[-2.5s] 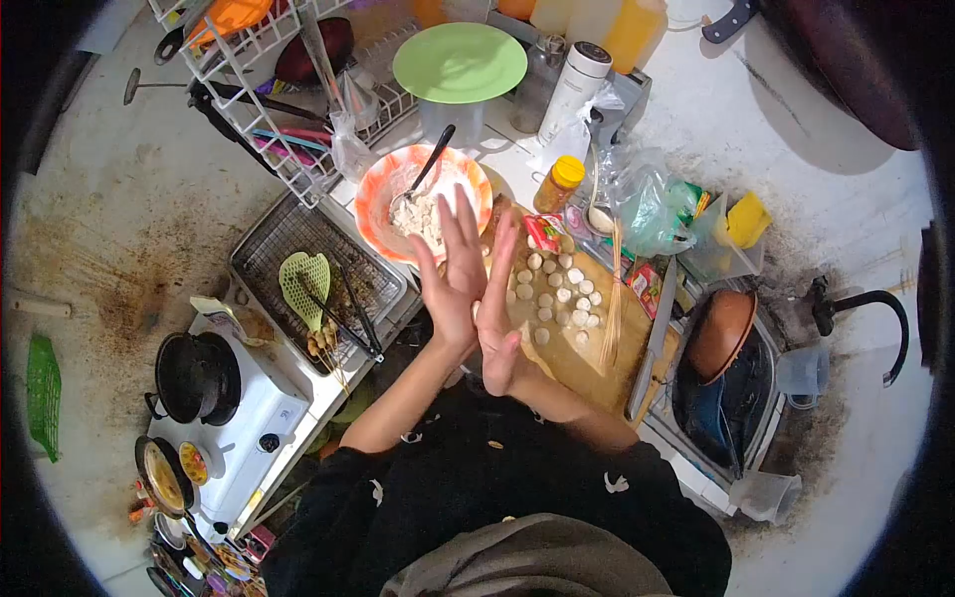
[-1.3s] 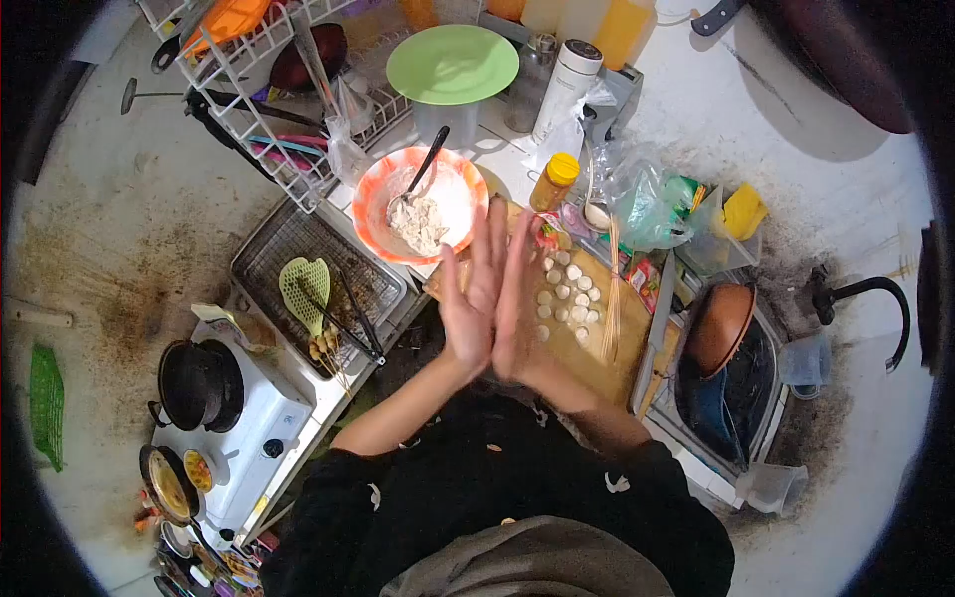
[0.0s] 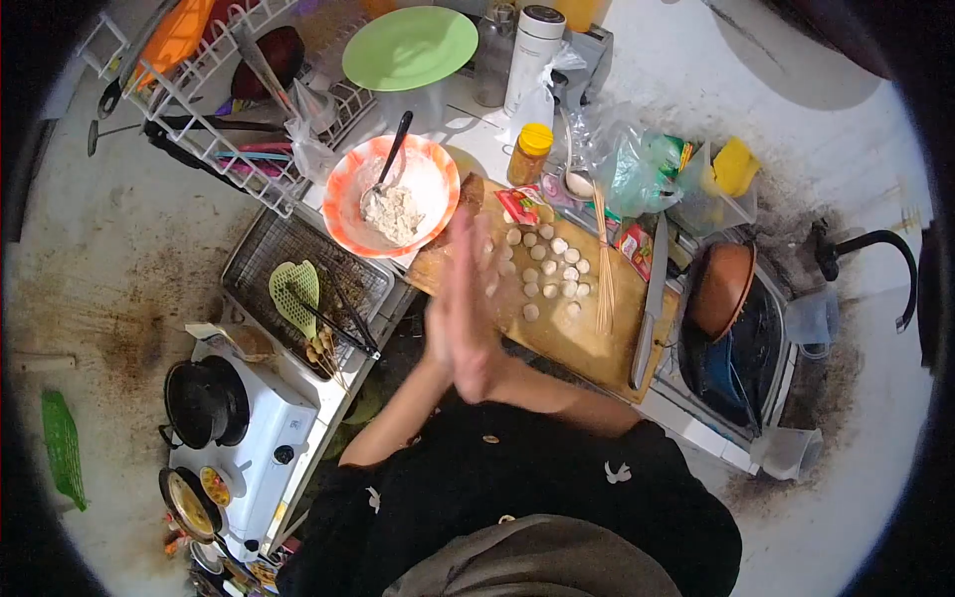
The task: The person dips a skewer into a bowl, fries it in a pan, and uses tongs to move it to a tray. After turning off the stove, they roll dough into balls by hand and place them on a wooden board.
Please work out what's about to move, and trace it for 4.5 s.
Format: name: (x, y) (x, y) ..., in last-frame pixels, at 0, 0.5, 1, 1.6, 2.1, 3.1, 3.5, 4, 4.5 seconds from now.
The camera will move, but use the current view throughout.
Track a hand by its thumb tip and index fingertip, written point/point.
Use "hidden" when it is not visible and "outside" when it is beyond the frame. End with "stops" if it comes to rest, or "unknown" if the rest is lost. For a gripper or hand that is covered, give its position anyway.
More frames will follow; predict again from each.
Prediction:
small white dough ball: hidden hidden (490, 322) hidden hidden hidden (450, 269) (446, 270) (442, 272)
small white dough ball: hidden hidden (470, 255) (470, 255) (470, 255) (470, 255) (469, 252) (470, 279) hidden
left hand: (446, 269)/(458, 220) (405, 259)/(450, 220) (454, 271)/(493, 257) (437, 252)/(442, 207) (495, 299)/(493, 261) (467, 280)/(457, 244) (457, 284)/(446, 253) (436, 225)/(488, 206) (467, 238)/(498, 217)
right hand: (471, 344)/(467, 223) (441, 354)/(447, 250) (524, 295)/(530, 192) (478, 364)/(484, 250) (506, 261)/(521, 207) (507, 269)/(504, 250) (477, 263)/(475, 244) (475, 274)/(475, 207) (460, 299)/(495, 206)

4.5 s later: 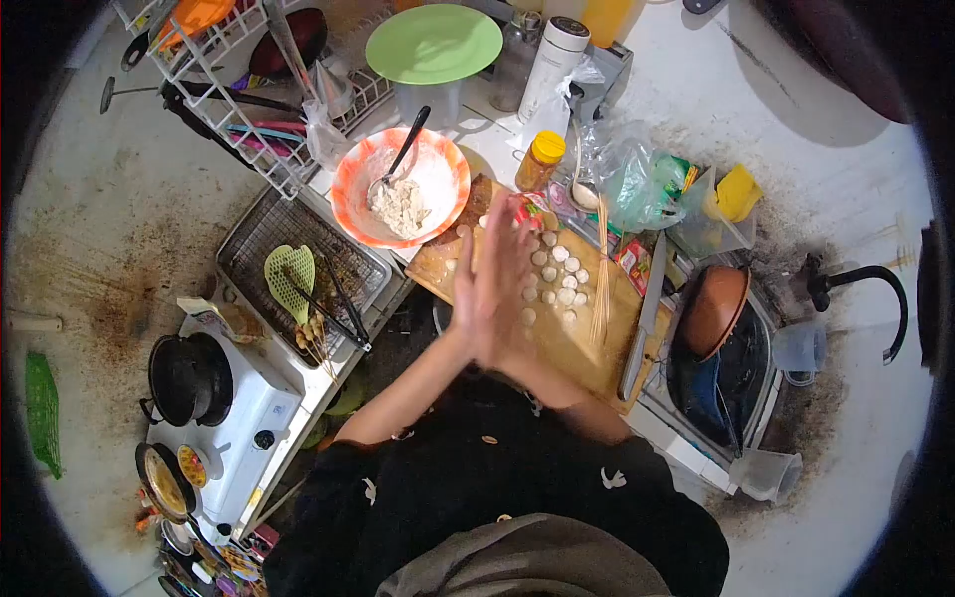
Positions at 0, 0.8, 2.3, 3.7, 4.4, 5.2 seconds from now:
left hand: (480, 236)/(508, 219) (460, 295)/(496, 234) (446, 279)/(467, 209) (464, 252)/(489, 225) (464, 250)/(492, 229) (500, 285)/(517, 276)
right hand: (470, 293)/(511, 207) (434, 313)/(458, 230) (558, 304)/(534, 204) (545, 306)/(529, 205) (521, 313)/(522, 210) (477, 317)/(487, 239)

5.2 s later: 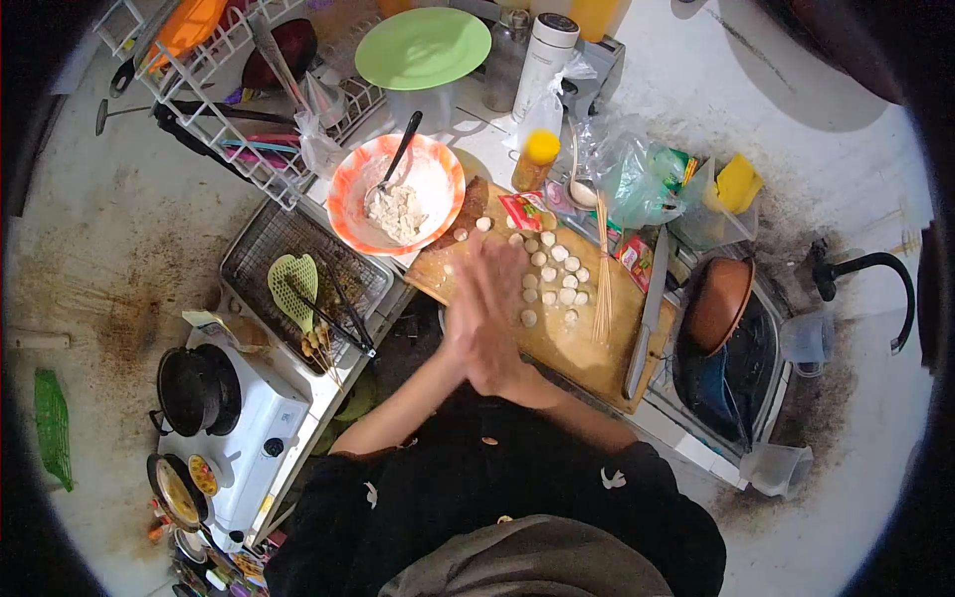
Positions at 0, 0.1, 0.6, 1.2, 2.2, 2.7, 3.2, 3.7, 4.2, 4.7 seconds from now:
small white dough ball: hidden hidden (458, 279) (451, 269) (454, 267) (455, 266) (472, 265) stops
small white dough ball: hidden hidden (490, 246) (491, 261) (481, 262) (464, 264) (485, 245) hidden hidden hidden
left hand: (497, 288)/(515, 278) (481, 274)/(500, 263) (471, 284)/(445, 233) (466, 284)/(449, 247) (460, 276)/(455, 261) (453, 283)/(446, 250) (414, 276)/(421, 257) (427, 288)/(463, 248) (431, 289)/(458, 266) (420, 289)/(464, 237)
right hand: (471, 323)/(479, 244) (471, 308)/(479, 238) (515, 250)/(519, 223) (492, 271)/(491, 257) (483, 268)/(488, 252) (475, 269)/(477, 252) (494, 259)/(492, 243) (410, 343)/(423, 248) (403, 328)/(416, 233) (383, 353)/(400, 246)

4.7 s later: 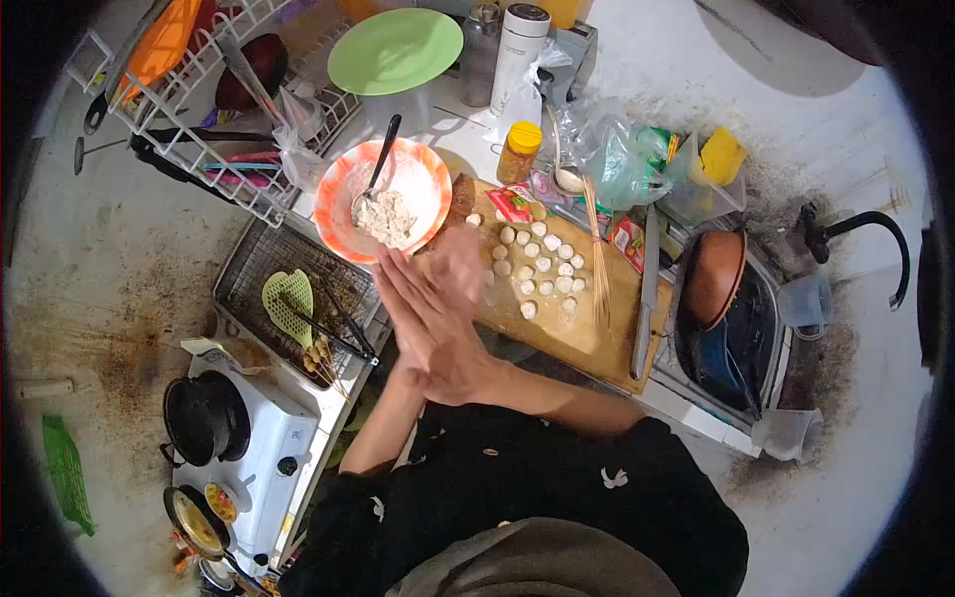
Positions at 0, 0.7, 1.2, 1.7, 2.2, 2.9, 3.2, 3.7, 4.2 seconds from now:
small white dough ball: hidden hidden (550, 303) hidden hidden hidden hidden (568, 313) hidden
left hand: (418, 294)/(456, 237) (463, 337)/(462, 261) (517, 257)/(542, 220) (548, 264)/(565, 241) (510, 261)/(527, 218) (522, 255)/(553, 226) (546, 250)/(556, 237) (538, 252)/(552, 214) (559, 276)/(558, 241)
right hand: (389, 363)/(394, 253) (463, 334)/(465, 243) (567, 352)/(559, 223) (598, 320)/(592, 203) (600, 351)/(594, 234) (605, 352)/(589, 252) (603, 337)/(585, 247) (615, 300)/(586, 231) (603, 267)/(598, 209)

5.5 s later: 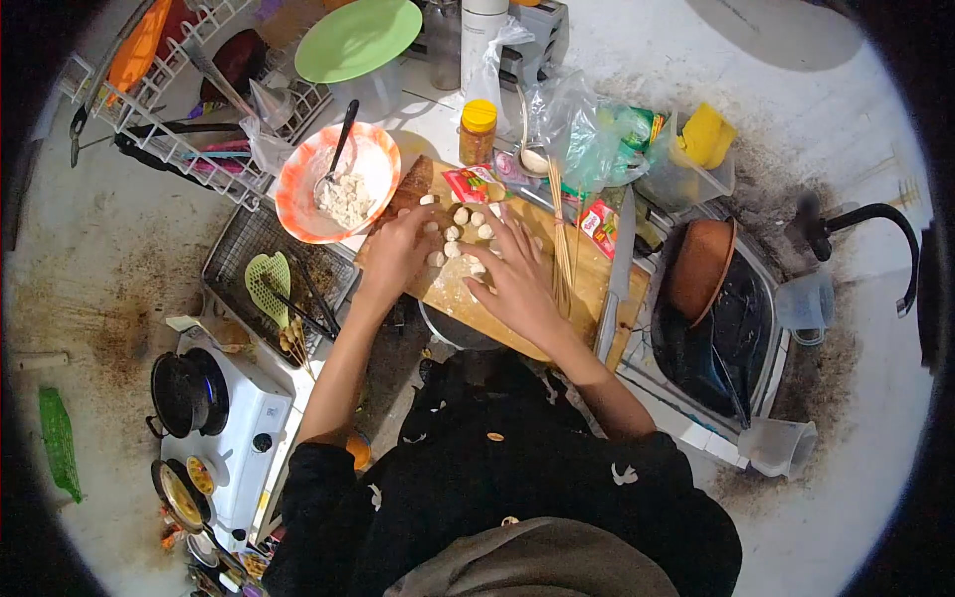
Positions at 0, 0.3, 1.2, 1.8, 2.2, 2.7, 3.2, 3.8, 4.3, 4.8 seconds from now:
left hand: (434, 238)/(436, 212) (434, 239)/(443, 222) (457, 227)/(474, 181) (414, 248)/(450, 180) (412, 270)/(451, 182) (477, 288)/(489, 218) (450, 247)/(496, 199) (465, 254)/(514, 227) (406, 250)/(451, 191) (475, 270)/(494, 233)
right hand: (471, 278)/(468, 248) (445, 268)/(447, 247) (478, 265)/(496, 189) (442, 398)/(466, 265) (474, 397)/(467, 255) (510, 322)/(511, 185) (421, 387)/(424, 265) (411, 377)/(424, 221) (433, 420)/(409, 268) (456, 322)/(475, 187)

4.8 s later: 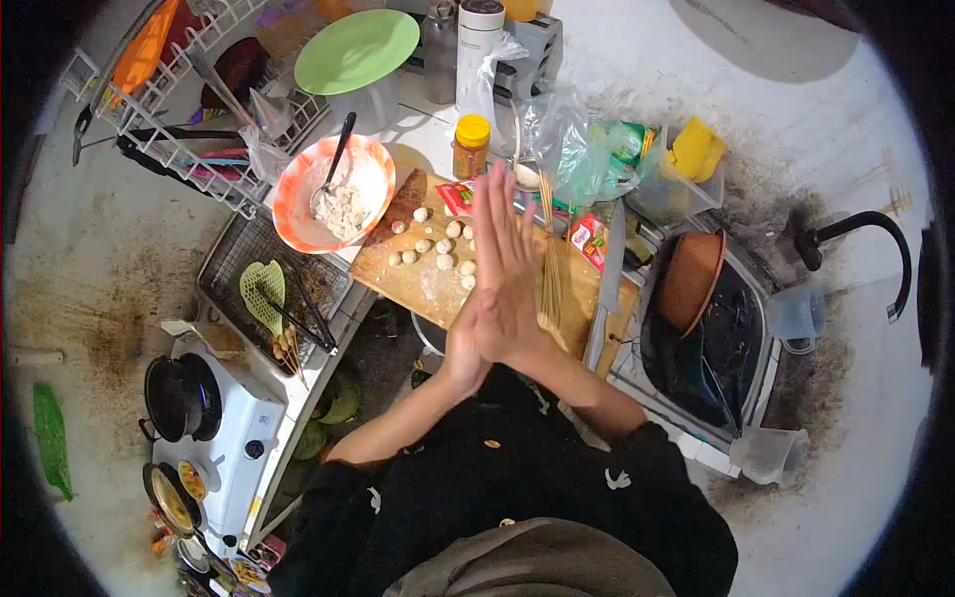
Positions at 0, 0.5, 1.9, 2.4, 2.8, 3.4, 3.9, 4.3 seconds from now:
left hand: (465, 282)/(485, 247) (429, 277)/(430, 237) (444, 275)/(479, 226) (464, 269)/(471, 204) (481, 299)/(472, 259) (429, 305)/(426, 196) (407, 252)/(442, 203) (466, 271)/(471, 203)
right hand: (446, 331)/(466, 202) (448, 343)/(468, 233) (506, 261)/(521, 182) (526, 276)/(494, 206) (483, 300)/(485, 188) (516, 343)/(478, 238) (472, 354)/(467, 238) (479, 321)/(475, 240)

